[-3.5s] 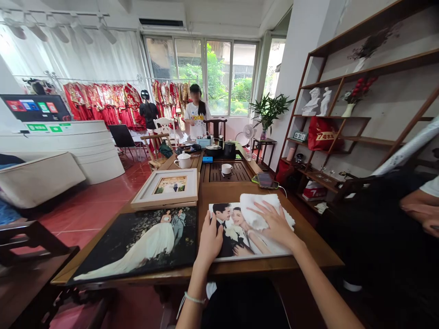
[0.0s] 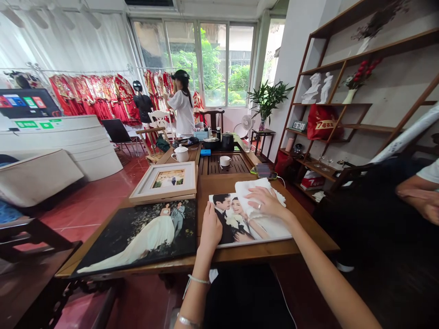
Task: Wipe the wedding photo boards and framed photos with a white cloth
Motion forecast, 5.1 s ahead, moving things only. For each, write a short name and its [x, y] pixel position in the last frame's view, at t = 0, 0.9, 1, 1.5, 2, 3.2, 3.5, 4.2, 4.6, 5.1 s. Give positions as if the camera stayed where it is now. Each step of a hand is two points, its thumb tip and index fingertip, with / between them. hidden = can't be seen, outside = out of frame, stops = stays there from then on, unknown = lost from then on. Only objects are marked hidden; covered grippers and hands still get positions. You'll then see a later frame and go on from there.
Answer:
white cloth: [258, 196] [258, 198] [256, 197] [260, 221] [255, 196] [254, 197] [253, 210] [254, 198] [247, 224] [237, 201]
right hand: [248, 203]/[244, 200] [249, 206]/[249, 190] [248, 204]/[247, 190] [257, 244]/[247, 220] [249, 197]/[249, 189] [250, 202]/[247, 191] [247, 215]/[241, 204] [247, 203]/[244, 193] [244, 235]/[235, 217] [227, 204]/[227, 191]

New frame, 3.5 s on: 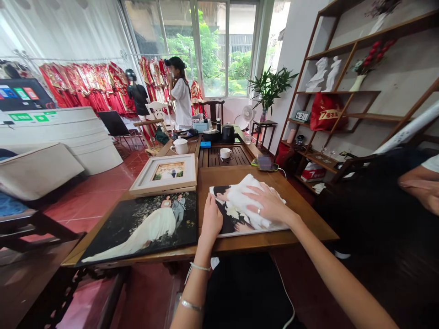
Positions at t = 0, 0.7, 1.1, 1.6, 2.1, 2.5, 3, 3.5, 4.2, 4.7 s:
white cloth: [254, 201] [255, 190] [248, 215] [238, 193] [233, 208] [246, 221] [269, 201] [262, 200] [257, 186] [268, 218]
left hand: [216, 206]/[215, 192] [216, 206]/[216, 192] [214, 203]/[217, 193] [216, 199]/[218, 194] [214, 194]/[220, 193] [214, 195]/[219, 195] [217, 204]/[219, 193] [216, 208]/[218, 194] stops
right hand: [248, 207]/[242, 195] [247, 195]/[244, 185] [244, 225]/[236, 208] [228, 196]/[227, 183] [224, 215]/[220, 199] [241, 235]/[228, 218] [263, 205]/[254, 195] [254, 216]/[248, 197] [251, 192]/[246, 181] [264, 233]/[251, 217]

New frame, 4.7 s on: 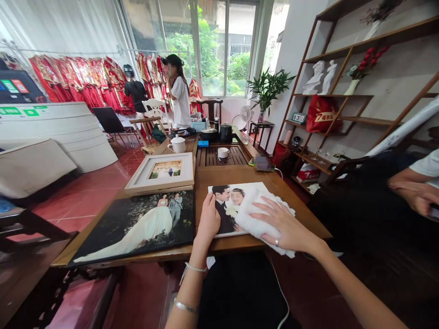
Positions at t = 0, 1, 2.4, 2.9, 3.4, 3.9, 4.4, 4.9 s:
white cloth: [265, 218] [257, 221] [251, 193] [253, 218] [243, 193] [235, 207] [262, 215] [257, 186]
left hand: [214, 209]/[217, 194] [213, 205]/[215, 194] [214, 203]/[216, 194] [214, 203]/[216, 194] [214, 203]/[217, 194] [211, 194]/[218, 195] [216, 203]/[217, 195] [216, 203]/[217, 194]
right hand: [261, 232]/[248, 216] [251, 238]/[240, 217] [241, 200]/[237, 187] [244, 236]/[234, 217] [229, 203]/[227, 189] [222, 224]/[214, 208] [249, 230]/[238, 213] [248, 191]/[242, 180]

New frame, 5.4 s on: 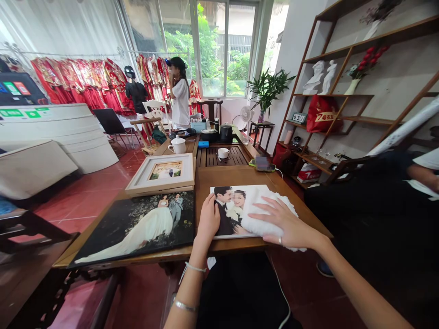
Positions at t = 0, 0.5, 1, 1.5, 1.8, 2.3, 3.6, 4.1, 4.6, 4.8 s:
white cloth: [272, 217] [256, 193] [263, 212] [255, 200] [251, 191] [258, 222] [251, 206] [242, 198] [254, 216] [253, 201]
right hand: [262, 235]/[248, 216] [247, 201]/[241, 187] [254, 231]/[241, 213] [246, 214]/[236, 199] [240, 206]/[233, 191] [254, 247]/[236, 226] [243, 225]/[231, 207] [233, 213]/[225, 197] [245, 234]/[232, 215] [243, 213]/[234, 197]

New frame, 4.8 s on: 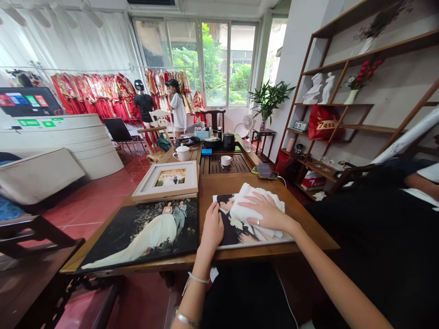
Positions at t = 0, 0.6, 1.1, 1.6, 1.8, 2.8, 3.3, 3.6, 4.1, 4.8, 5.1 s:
white cloth: [257, 208] [247, 211] [247, 206] [237, 197] [240, 198] [273, 204] [266, 202] [276, 228] [263, 200] [265, 227] [264, 211]
right hand: [247, 221]/[237, 205] [241, 230]/[229, 213] [237, 219]/[228, 204] [223, 206]/[218, 196] [228, 210]/[221, 199] [262, 215]/[253, 203] [256, 214]/[246, 203] [269, 248]/[252, 231] [252, 211]/[244, 200] [257, 247]/[242, 231] [254, 222]/[244, 209]

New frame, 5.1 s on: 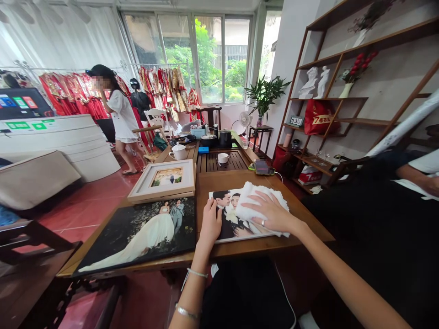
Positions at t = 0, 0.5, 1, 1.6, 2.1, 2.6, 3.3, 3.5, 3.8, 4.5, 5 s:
white cloth: [261, 207] [253, 194] [258, 220] [251, 191] [260, 223] [250, 194] [256, 223] [253, 210] [240, 194] [235, 210] [267, 216]
right hand: [252, 218]/[241, 206] [242, 205]/[234, 195] [251, 240]/[236, 224] [240, 199]/[232, 190] [255, 247]/[237, 231] [237, 202]/[232, 191] [248, 250]/[234, 231] [241, 226]/[232, 212] [225, 203]/[220, 194] [225, 230]/[216, 218] [254, 233]/[244, 218]

